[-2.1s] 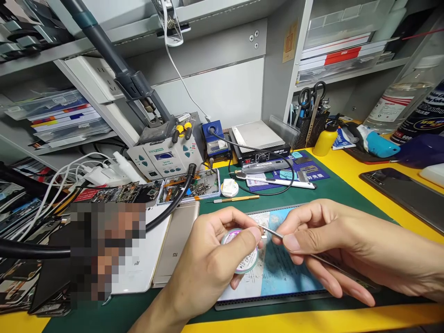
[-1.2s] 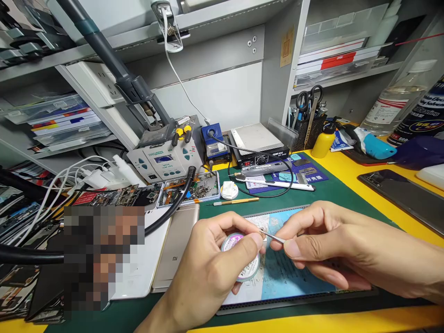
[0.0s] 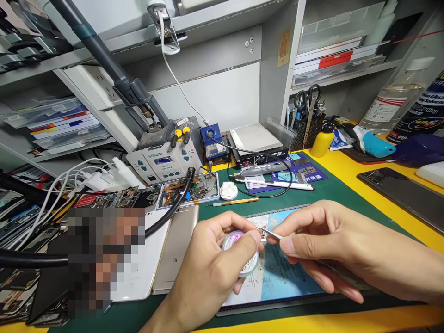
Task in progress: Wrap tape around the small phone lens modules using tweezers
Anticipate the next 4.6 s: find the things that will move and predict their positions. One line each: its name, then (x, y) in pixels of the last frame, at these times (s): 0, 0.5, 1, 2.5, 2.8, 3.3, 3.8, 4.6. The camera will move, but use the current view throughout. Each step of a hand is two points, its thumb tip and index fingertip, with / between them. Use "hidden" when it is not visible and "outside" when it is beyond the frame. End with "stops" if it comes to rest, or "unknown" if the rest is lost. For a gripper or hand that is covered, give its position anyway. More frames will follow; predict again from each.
right hand: (277, 254)/(274, 266) (272, 253)/(264, 256) (271, 237)/(267, 250) (273, 237)/(286, 261) (274, 237)/(296, 264) (277, 244)/(292, 266) (276, 255)/(263, 252) (272, 252)/(261, 245)

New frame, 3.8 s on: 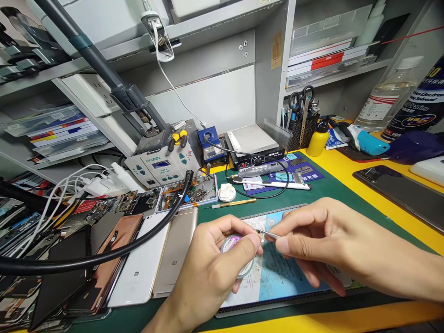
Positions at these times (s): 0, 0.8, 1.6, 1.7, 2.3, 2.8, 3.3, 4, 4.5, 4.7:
round tape spool with purple label: (237, 254) (236, 253) (236, 251) (236, 251) (244, 251) (238, 244) (245, 246) (250, 247) (250, 246) (247, 250)
metal tweezers: (304, 250) (303, 251) (302, 252) (301, 252) (309, 249) (303, 230) (307, 225) stops
small phone camera lens module: (261, 237) (261, 236) (262, 237) (262, 237) (259, 232) (259, 237) (269, 229) stops
left hand: (260, 232)/(259, 248) (259, 231)/(256, 247) (263, 234)/(258, 251) (263, 235)/(258, 252) (255, 239)/(258, 229) (258, 231)/(251, 230) (244, 244)/(265, 237) (241, 244)/(269, 248) (249, 244)/(270, 247) (249, 245)/(268, 247)
right hand: (271, 255)/(260, 252) (268, 252)/(258, 245) (274, 258)/(270, 262) (272, 253)/(271, 263) (271, 238)/(262, 244) (268, 222)/(270, 232) (282, 238)/(276, 240) (282, 237)/(283, 243) (282, 237)/(289, 243) (282, 236)/(287, 241)

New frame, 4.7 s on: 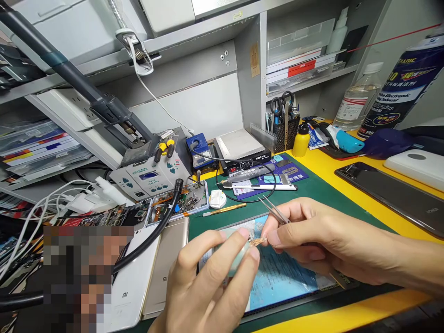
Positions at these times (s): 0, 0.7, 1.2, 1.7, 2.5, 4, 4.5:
round tape spool with purple label: (233, 259) (222, 248) (216, 253) (218, 256) (218, 257) (219, 260) (228, 262)
metal tweezers: (290, 227) (292, 239) (290, 263) (298, 277) (297, 273) (310, 284) (313, 278)
small phone camera lens module: (254, 239) (248, 247) (247, 244) (250, 244) hidden hidden hidden
left hand: (235, 254)/(252, 255) (235, 238)/(240, 240) (239, 232)/(245, 246) (244, 235)/(251, 251) (247, 237)/(252, 258) (249, 238)/(249, 261) (241, 236)/(253, 238)
right hand: (264, 243)/(271, 246) (260, 210)/(261, 248) (251, 239)/(289, 279) (248, 246)/(287, 288) (249, 248)/(269, 288) (250, 248)/(263, 292) (253, 243)/(273, 289)

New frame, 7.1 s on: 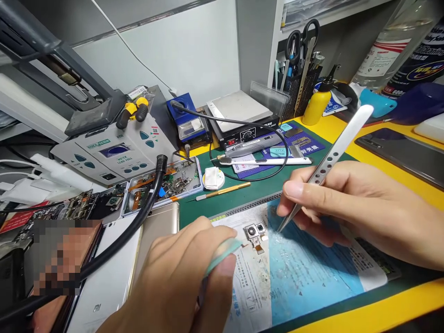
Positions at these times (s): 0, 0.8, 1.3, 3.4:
metal tweezers: (326, 165) (314, 184) (314, 189) (294, 273)
right hand: (280, 196)/(316, 240) (275, 228)/(282, 233) (268, 238)/(276, 242) (318, 288)/(281, 291)

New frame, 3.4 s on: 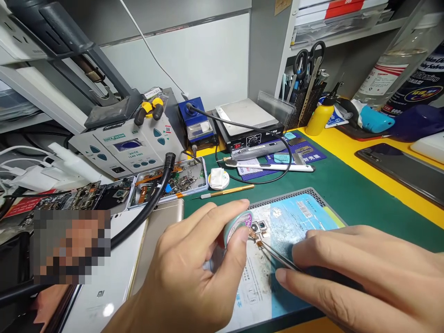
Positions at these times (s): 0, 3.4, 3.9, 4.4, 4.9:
round tape spool with purple label: (238, 229) (245, 223) (241, 226) (237, 227) (228, 236)
metal tweezers: (295, 268) (310, 258) (297, 251) (297, 235) (296, 256)
small phone camera lens module: (258, 229) (265, 224) (265, 217) (262, 201) (254, 216)
left hand: (240, 229)/(250, 207) (248, 223)/(256, 197) (246, 226)/(255, 201) (240, 235)/(235, 206) (265, 232)/(254, 215)
right hand: (317, 282)/(282, 284) (326, 274)/(286, 262) (314, 295)/(282, 267) (314, 277)/(280, 251) (322, 319)/(279, 282)

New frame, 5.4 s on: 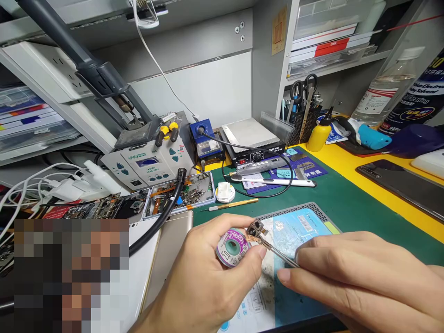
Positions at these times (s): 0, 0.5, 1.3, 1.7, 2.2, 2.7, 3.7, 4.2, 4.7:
round tape spool with purple label: (233, 247) (232, 248) (231, 251) (229, 250) (228, 251) (226, 252) (227, 254) stops
metal tweezers: (295, 265) (309, 249) (336, 220) (369, 230) (367, 246) (364, 261) (365, 244) (365, 234) (362, 256)
small phone camera lens module: (256, 229) (258, 231) (264, 240) (263, 238) (261, 240) (258, 238) (258, 240) (255, 232) (255, 232)
left hand: (262, 245)/(262, 228) (264, 245)/(264, 227) (269, 249)/(263, 237) (266, 245)/(259, 234) (268, 250)/(260, 238) (270, 246)/(262, 240) (273, 250)/(262, 239) (265, 248)/(258, 229) (256, 247)/(254, 228)

